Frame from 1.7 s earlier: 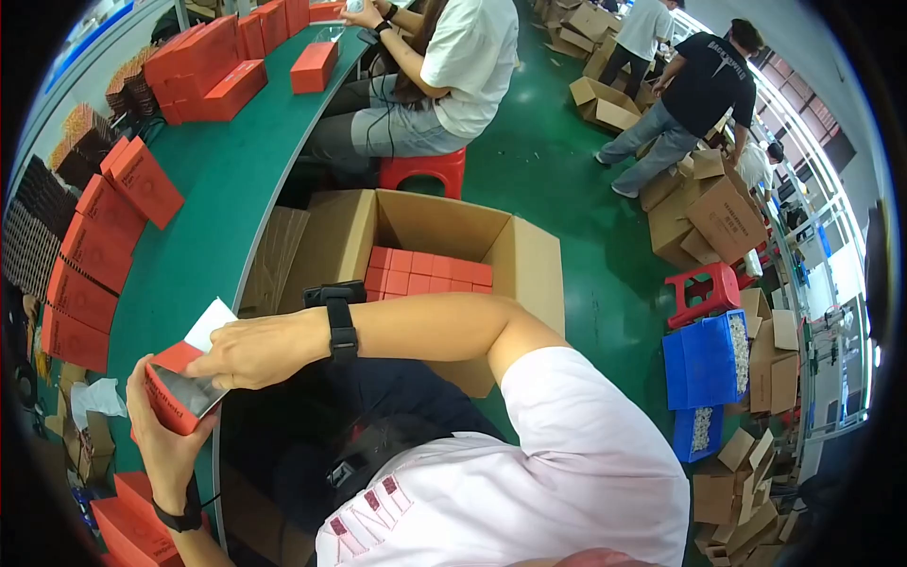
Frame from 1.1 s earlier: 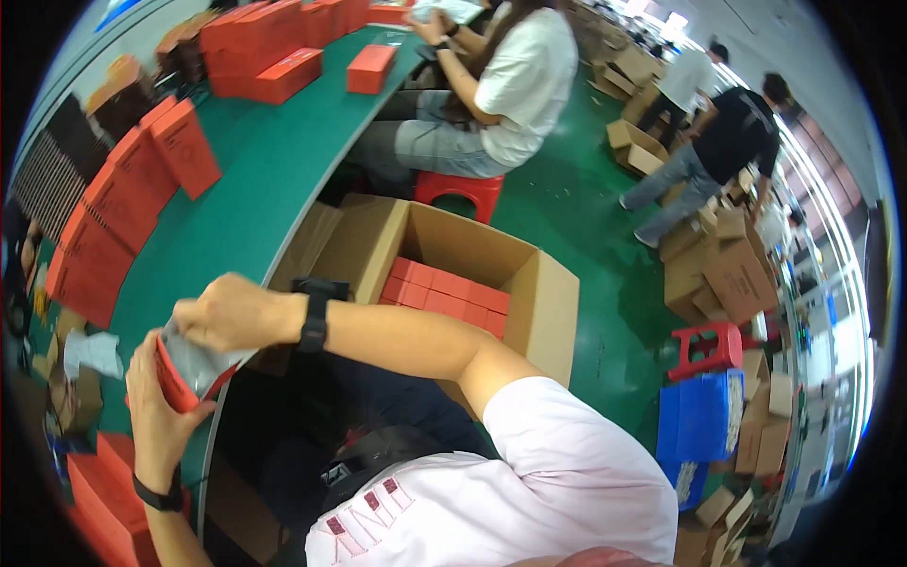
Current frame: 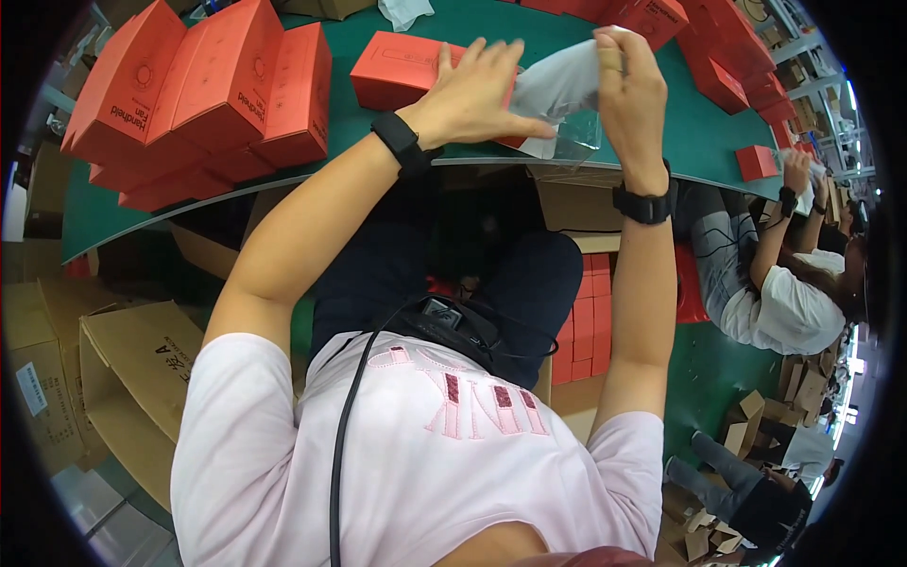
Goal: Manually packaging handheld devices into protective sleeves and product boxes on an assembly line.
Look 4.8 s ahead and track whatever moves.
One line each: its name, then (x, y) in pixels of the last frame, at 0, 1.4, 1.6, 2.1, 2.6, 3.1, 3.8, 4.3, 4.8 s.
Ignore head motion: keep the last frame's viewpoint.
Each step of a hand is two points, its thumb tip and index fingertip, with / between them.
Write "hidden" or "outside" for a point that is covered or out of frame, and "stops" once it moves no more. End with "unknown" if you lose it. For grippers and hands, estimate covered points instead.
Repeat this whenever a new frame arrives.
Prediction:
red handheld fan box: (418, 78) (399, 89) stops
gray handheld fan in white sleeve: (557, 82) (535, 163) (532, 168) (530, 161) (549, 117) (588, 150) (538, 104) (575, 147) (552, 371)
left hand: (541, 119)/(524, 44) (469, 54)/(500, 63) (502, 83)/(519, 80) (489, 50)/(512, 48) (576, 135)/(540, 71) (601, 140)/(589, 109) (547, 90)/(569, 93) (585, 123)/(598, 125) (525, 320)/(568, 312)
right hand: (604, 37)/(600, 34) (560, 237)/(529, 226) (551, 238)/(525, 221) (554, 248)/(531, 208) (545, 218)/(579, 172) (575, 226)/(624, 197) (603, 262)/(669, 244) (584, 230)/(618, 236) (547, 292)/(528, 270)

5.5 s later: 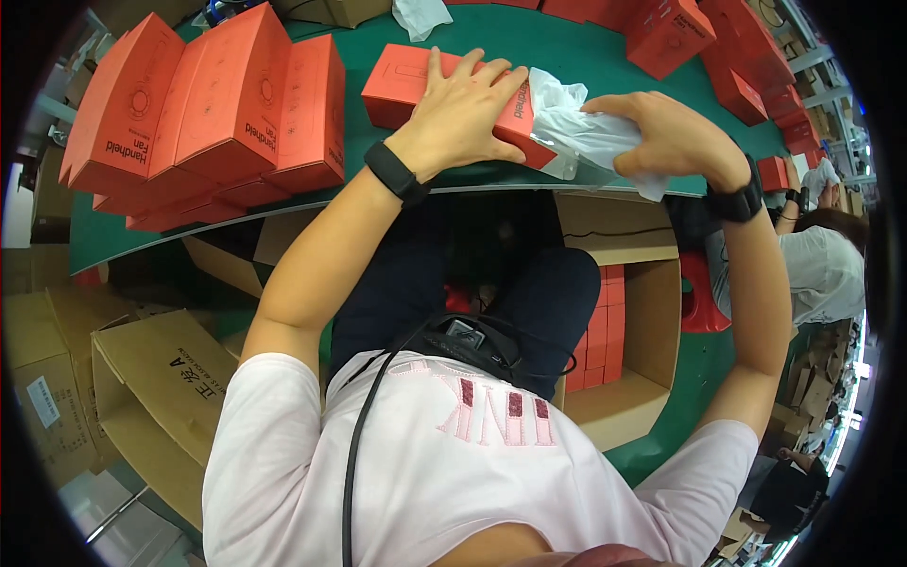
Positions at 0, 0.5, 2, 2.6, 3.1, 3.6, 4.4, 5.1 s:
red handheld fan box: (446, 102) (450, 98) (588, 101) (572, 80) (629, 25) (632, 16) (623, 10) (623, 10)
gray handheld fan in white sleeve: (588, 130) (563, 123) hidden hidden hidden hidden hidden hidden
clear plastic tray: (581, 159) (571, 135) hidden hidden hidden hidden hidden hidden
red handheld fan box: (235, 92) (235, 92) (235, 92) (235, 92) (235, 92) (235, 92) (306, 89) (536, 136)
left hand: (513, 153)/(524, 63) (513, 149)/(539, 90) (612, 131)/(584, 33) (606, 133)/(537, 34) (520, 237)/(515, 160) (533, 257)/(534, 175) (395, 279)/(382, 248) (556, 200)/(609, 135)
right hand: (629, 165)/(596, 111) (562, 157)/(557, 91) (622, 79)/(670, 27) (574, 78)/(573, 38) (637, 15)/outside (639, 1)/outside (349, 145)/(314, 68) (629, 211)/(625, 204)

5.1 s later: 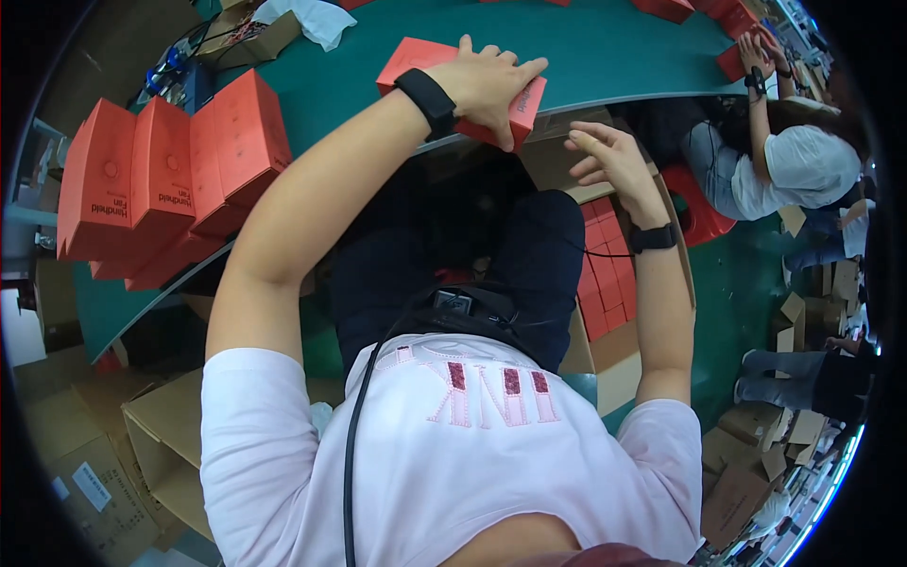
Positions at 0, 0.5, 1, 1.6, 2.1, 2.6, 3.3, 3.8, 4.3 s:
red handheld fan box: (461, 92) (481, 100) (454, 111) (454, 124) (451, 121) (445, 107) (385, 87) (371, 90) (340, 96)
gray handheld fan in white sleeve: hidden hidden hidden hidden hidden (505, 121) (501, 75) (494, 56) outside
clear plastic tray: hidden hidden hidden hidden hidden (511, 123) (510, 79) stops
left hand: (498, 141)/(528, 66) (529, 149)/(552, 77) (471, 161)/(526, 93) (481, 175)/(526, 114) (471, 165)/(507, 90) (479, 162)/(500, 65) (422, 113)/(434, 40) (484, 86)/(452, 39) outside
right hand: (573, 128)/(571, 126) (549, 121)/(544, 94) (504, 144)/(512, 116) (503, 156)/(504, 128) (567, 148)/(567, 92) (553, 154)/(523, 111) (553, 75)/(548, 67) (519, 24)/(520, 25) outside

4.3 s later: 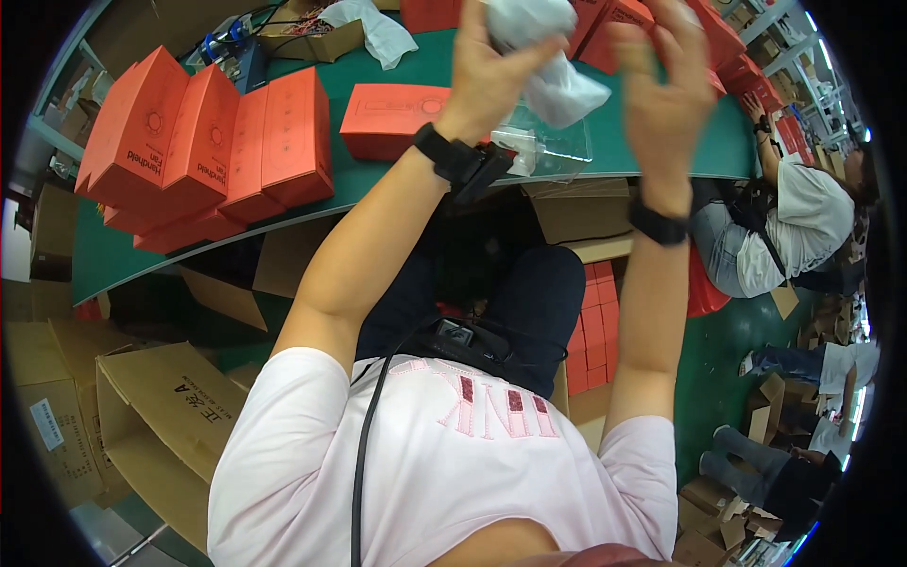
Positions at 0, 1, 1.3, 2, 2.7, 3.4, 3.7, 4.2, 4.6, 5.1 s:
red handheld fan box: (404, 120) (404, 120) (404, 120) (404, 120) (404, 120) (404, 120) (404, 120) (404, 120) (404, 120) (423, 124)
gray handheld fan in white sleeve: (541, 50) (548, 170) (561, 185) (553, 176) (618, 158) (564, 108) (577, 140) (621, 318) (564, 188) (542, 137)
left hand: (560, 29)/outside (500, 56)/(519, 67) (536, 102)/(555, 109) (480, 68)/(508, 70) (616, 158)/(603, 122) (560, 93)/(582, 93) (577, 113)/(591, 109) (551, 283)/(595, 258) (509, 179)/(534, 104) (478, 164)/(478, 87)
right hand: (658, 41)/(668, 21) (580, 227)/(556, 218) (588, 238)/(558, 235) (584, 244)/(557, 221) (622, 234)/(646, 208) (614, 222)/(673, 199) (627, 207)/(639, 208) (573, 277)/(557, 257) (579, 222)/(555, 157) (536, 121)/(532, 86)

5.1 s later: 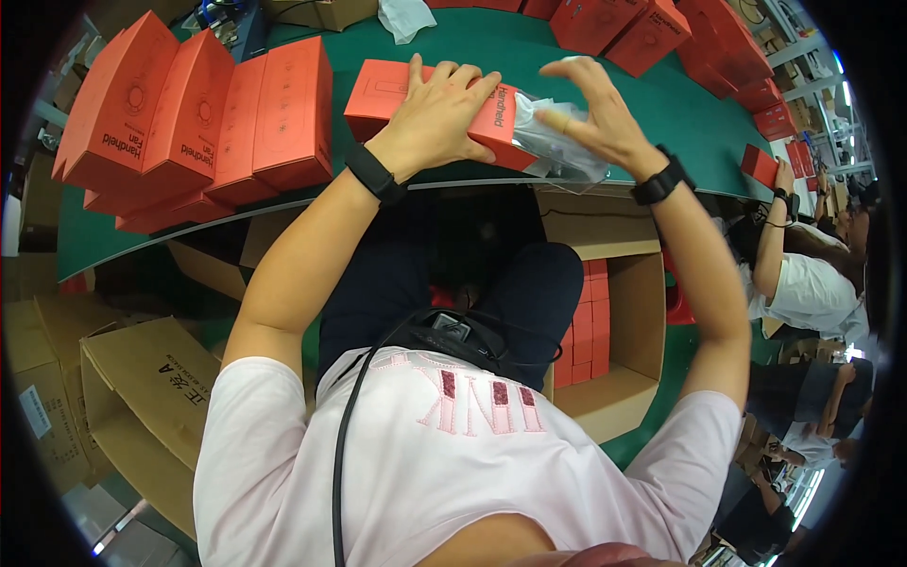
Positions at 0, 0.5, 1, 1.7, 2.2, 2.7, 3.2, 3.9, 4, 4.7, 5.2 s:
red handheld fan box: (432, 111) (457, 108) (563, 97) (546, 60) (539, 67) outside outside hidden hidden hidden hidden
gray handheld fan in white sleeve: (556, 135) (577, 134) (575, 70) hidden hidden hidden hidden hidden hidden hidden hidden
clear plastic tray: (567, 156) (582, 142) (574, 73) hidden hidden hidden hidden hidden hidden hidden hidden
red handheld fan box: (293, 111) (293, 111) (293, 111) (293, 111) (293, 111) (293, 111) (337, 93) (468, 87) (474, 118) (484, 149) (482, 165)
left hand: (484, 156)/(493, 74) (508, 148)/(519, 64) (594, 130)/(546, 8) (584, 99)/(527, 19) (519, 194)/(494, 117) (432, 263)/(430, 243) (373, 277)/(356, 241) (468, 205)/(439, 84) (507, 203)/(522, 89) (524, 201)/(570, 145) (508, 209)/(561, 157)
right hand: (552, 117)/(550, 79) (620, 165)/(607, 148) (617, 117)/(613, 64) (550, 60)/(560, 27) (533, 40)/outside (471, 5)/outside (385, 155)/(349, 111) (556, 78)/(507, 109) (568, 101)/(538, 143) (560, 177)/(550, 159) (549, 194)/(544, 167)

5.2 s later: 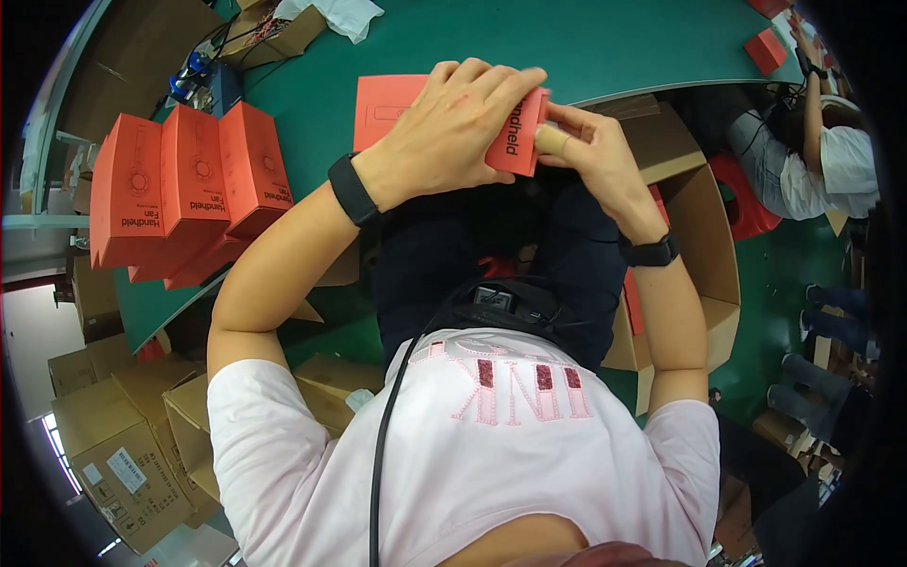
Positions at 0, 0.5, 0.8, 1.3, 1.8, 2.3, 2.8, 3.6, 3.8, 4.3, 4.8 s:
red handheld fan box: (453, 122) (428, 105) (433, 102) (435, 109) (433, 97) (354, 102) (317, 128) stops
gray handheld fan in white sleeve: hidden hidden hidden (495, 125) (499, 86) (508, 67) (482, 21) (462, 105) (490, 108) (500, 124) (500, 135)
clear plastic tray: hidden hidden hidden (506, 124) (507, 77) (499, 78) (499, 78) (499, 78) (499, 78) (499, 78) hidden
left hand: (506, 157)/(533, 84) (478, 151)/(480, 51) (471, 154)/(468, 44) (468, 161)/(478, 57) (472, 150)/(479, 46) (473, 102)/(446, 23) (508, 40)/outside (421, 51)/(419, 41) (440, 38)/(433, 30) (414, 43)/(448, 29) (401, 39)/(433, 22)
right hand: (543, 127)/(534, 103) (575, 148)/(545, 125) (557, 126)/(532, 121) (528, 153)/(504, 121) (502, 91)/(498, 82) (561, 29)/(552, 12) outside (533, 158)/(511, 143) (516, 176)/(511, 160) (557, 175)/(526, 195) (548, 196)/(519, 200)

